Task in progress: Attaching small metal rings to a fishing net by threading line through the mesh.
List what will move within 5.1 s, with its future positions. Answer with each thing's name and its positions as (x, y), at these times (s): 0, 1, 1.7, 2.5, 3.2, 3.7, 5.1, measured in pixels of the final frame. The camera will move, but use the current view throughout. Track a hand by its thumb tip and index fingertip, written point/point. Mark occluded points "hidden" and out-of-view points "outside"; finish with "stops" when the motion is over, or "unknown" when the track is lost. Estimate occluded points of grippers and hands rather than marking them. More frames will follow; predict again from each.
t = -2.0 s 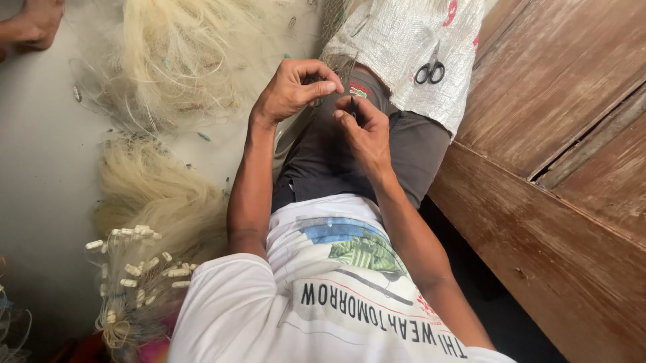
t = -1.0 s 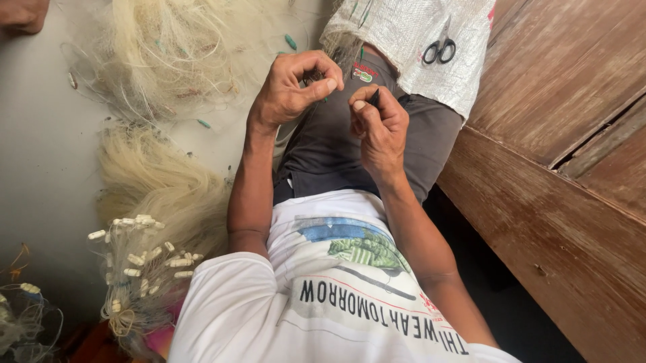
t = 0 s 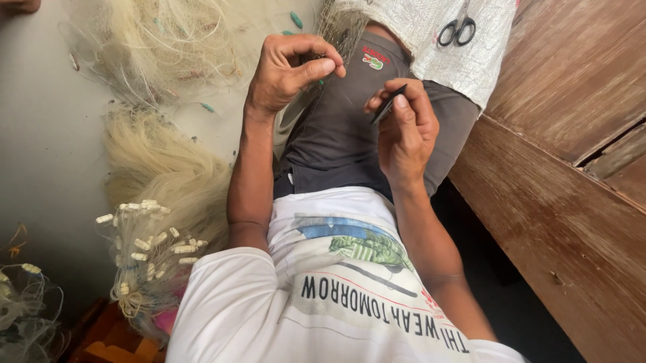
black-handled scissors: (459, 25) (459, 25) (459, 25) (459, 25) (459, 25) (459, 16) (449, 15)
black netting needle: (389, 105) (407, 115) (424, 95) (420, 84) (350, 75) (304, 63) (301, 83)
fine fishing net with green line: (338, 42) (344, 33) (359, 36) (349, 23) (350, 21) outside (341, 27)
left hand: (331, 69)/(338, 64) (337, 62)/(343, 63) (346, 49)/(353, 49) (333, 39)/(345, 41) (328, 40)/(342, 42) (299, 15)/(317, 24) (325, 69)/(295, 69)
right hand: (401, 99)/(390, 85) (393, 118)/(397, 102) outside (417, 90)/(420, 85) (326, 62)/(338, 50) (460, 34)/(460, 20) (435, 26)/(433, 33)

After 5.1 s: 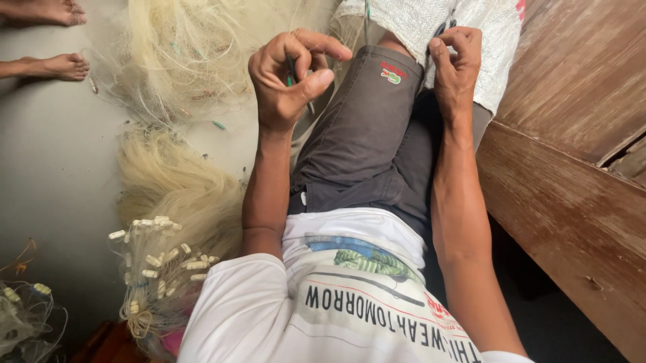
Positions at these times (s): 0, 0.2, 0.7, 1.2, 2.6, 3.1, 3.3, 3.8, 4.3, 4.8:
black-handled scissors: (445, 28) (449, 27) (439, 38) (440, 43) (381, 75) (370, 49) stops
black netting needle: (303, 93) (304, 100) (294, 76) (296, 83) (325, 100) (323, 92) (325, 91) stops
fine fishing net with green line: (338, 42) (339, 42) (344, 46) (339, 40) (339, 43) (334, 49) (334, 51) (336, 53) stops
left hand: (326, 80)/(298, 81) (326, 88)/(297, 95) (321, 85)/(296, 86) (315, 69)/(301, 63) (323, 46)/(310, 45) (315, 39)/(318, 30) (316, 39)/(319, 27) (319, 42)/(322, 36) stops
right hand: (432, 39)/(431, 46) (436, 37)/(437, 43) (428, 51)/(442, 39) (435, 58)/(453, 28) (378, 71)/(371, 64) (371, 55)/(361, 43) (372, 53)/(362, 39) (362, 57)/(355, 42) stops

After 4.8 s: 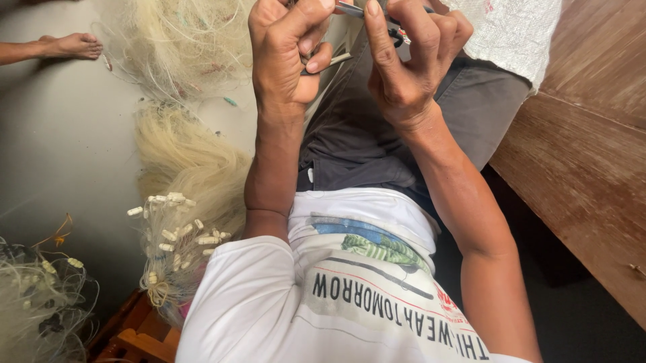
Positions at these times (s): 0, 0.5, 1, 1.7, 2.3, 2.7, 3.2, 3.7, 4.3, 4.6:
black-handled scissors: (371, 14) (495, 8) (450, 16) stops
black netting needle: (327, 64) (325, 61) (333, 66) (322, 67) (329, 79) (376, 24) (424, 49) (436, 54) (422, 63) (418, 55)
fine fishing net with green line: (339, 20) (336, 5) (351, 0) outside outside outside (351, 10) (369, 18) (363, 32) (368, 28)
left hand: (320, 6)/outside (308, 0)/outside (320, 1)/outside (313, 11)/(294, 3) (311, 5)/(294, 4) (317, 2)/(324, 18) outside (339, 31)/(340, 3) (332, 37)/(328, 12) (334, 52)/(325, 22)
right hand: (374, 23)/(358, 5) outside (453, 23)/(455, 9) (507, 14)/outside (341, 99)/(332, 73) (391, 16)/(359, 8) (412, 44)/(408, 40) (432, 38)/(426, 32) (414, 49)/(409, 41) (402, 48)/(399, 40)

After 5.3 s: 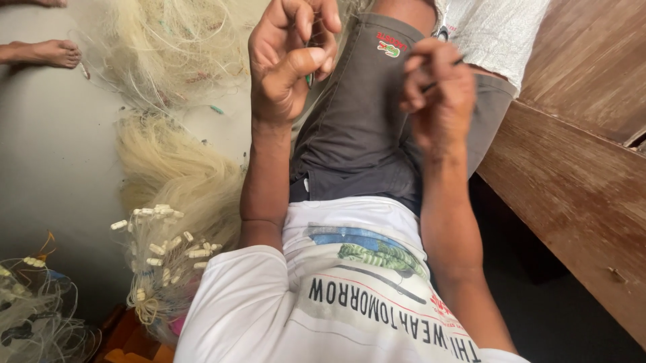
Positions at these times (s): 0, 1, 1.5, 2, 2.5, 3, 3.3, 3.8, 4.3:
black-handled scissors: (442, 29) (449, 23) (463, 37) (440, 73) (409, 112) (439, 95) (448, 96) (469, 99) (496, 111)
black netting needle: (440, 77) (451, 23) (502, 48) (472, 91) (420, 131) (420, 126) stops
fine fishing net with green line: (341, 26) (342, 27) (340, 23) (360, 34) (375, 47) (383, 51) stops
left hand: (318, 57)/(304, 38) (318, 58)/(307, 42) (321, 59)/(306, 49) (342, 72)/(324, 63) (353, 90)/(339, 82) (363, 99)/(349, 92) stops
right hand: (441, 56)/(420, 49) (449, 31)/(451, 35) (470, 42)/(478, 15) (424, 95)/(438, 50) (388, 109)/(399, 76) (403, 78)/(420, 62) stops

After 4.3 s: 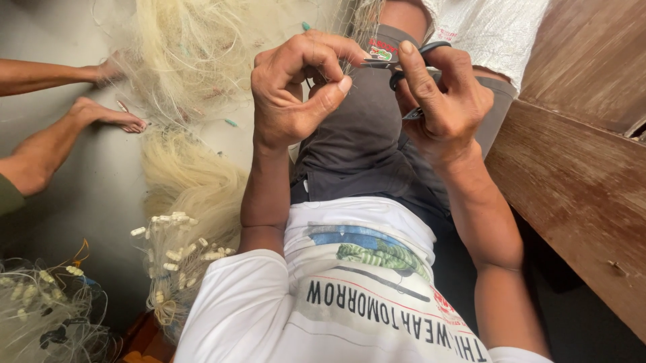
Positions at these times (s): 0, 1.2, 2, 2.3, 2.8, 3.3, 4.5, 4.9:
black-handled scissors: (401, 65) (449, 10) (439, 25) stops
black netting needle: (414, 113) outside (491, 3) outside (376, 67) (378, 52) (493, 18) (510, 30)
fine fishing net with green line: (359, 38) (320, 32) (320, 24) (338, 23) (355, 28) stops
left hand: (346, 86)/(333, 83) (307, 48)/(285, 35) (310, 46)/(283, 43) (322, 55)/(299, 46) (342, 66)/(324, 46) (360, 70)/(333, 47) (357, 66)/(333, 55) (357, 64)/(333, 53)
right hand: (395, 69)/(401, 46) (449, 8)/(459, 15) (463, 19)/(475, 4) outside (371, 71)/(367, 54) (372, 59)/(374, 33) (495, 24)/(484, 12) (518, 33)/(504, 22)

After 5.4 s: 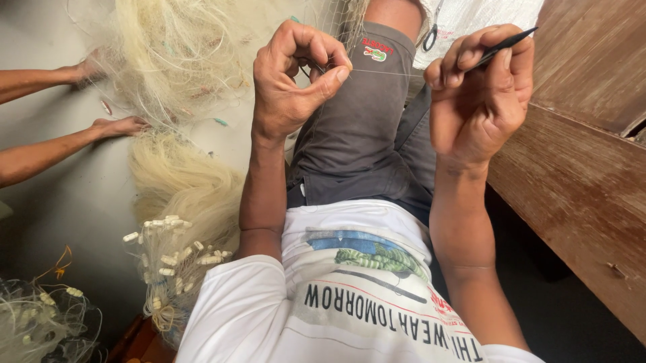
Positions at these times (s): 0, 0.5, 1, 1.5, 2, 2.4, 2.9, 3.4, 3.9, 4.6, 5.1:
black netting needle: (499, 47) (505, 51) (381, 63) (366, 70) (331, 143) (363, 96) (366, 76) (387, 77) (433, 88) (364, 103) (403, 74)
left hand: (344, 73)/(319, 61) (341, 73)/(316, 61) (345, 81)/(316, 62) (344, 86)/(322, 63) (335, 73)/(310, 57) (337, 75)/(311, 60) (336, 80)/(313, 62) (336, 77)/(311, 62) (334, 78)/(312, 63) (336, 86)/(315, 71) (328, 72)/(311, 62)
right hand: (507, 50)/(494, 40) (511, 55)/(502, 45) (377, 70)/(356, 53) (363, 71)/(370, 33) (315, 171)/(308, 178) (360, 102)/(362, 92) (359, 87)/(360, 56) (393, 96)/(384, 74) (436, 94)/(422, 72) (355, 100)/(350, 92) (391, 81)/(387, 54)

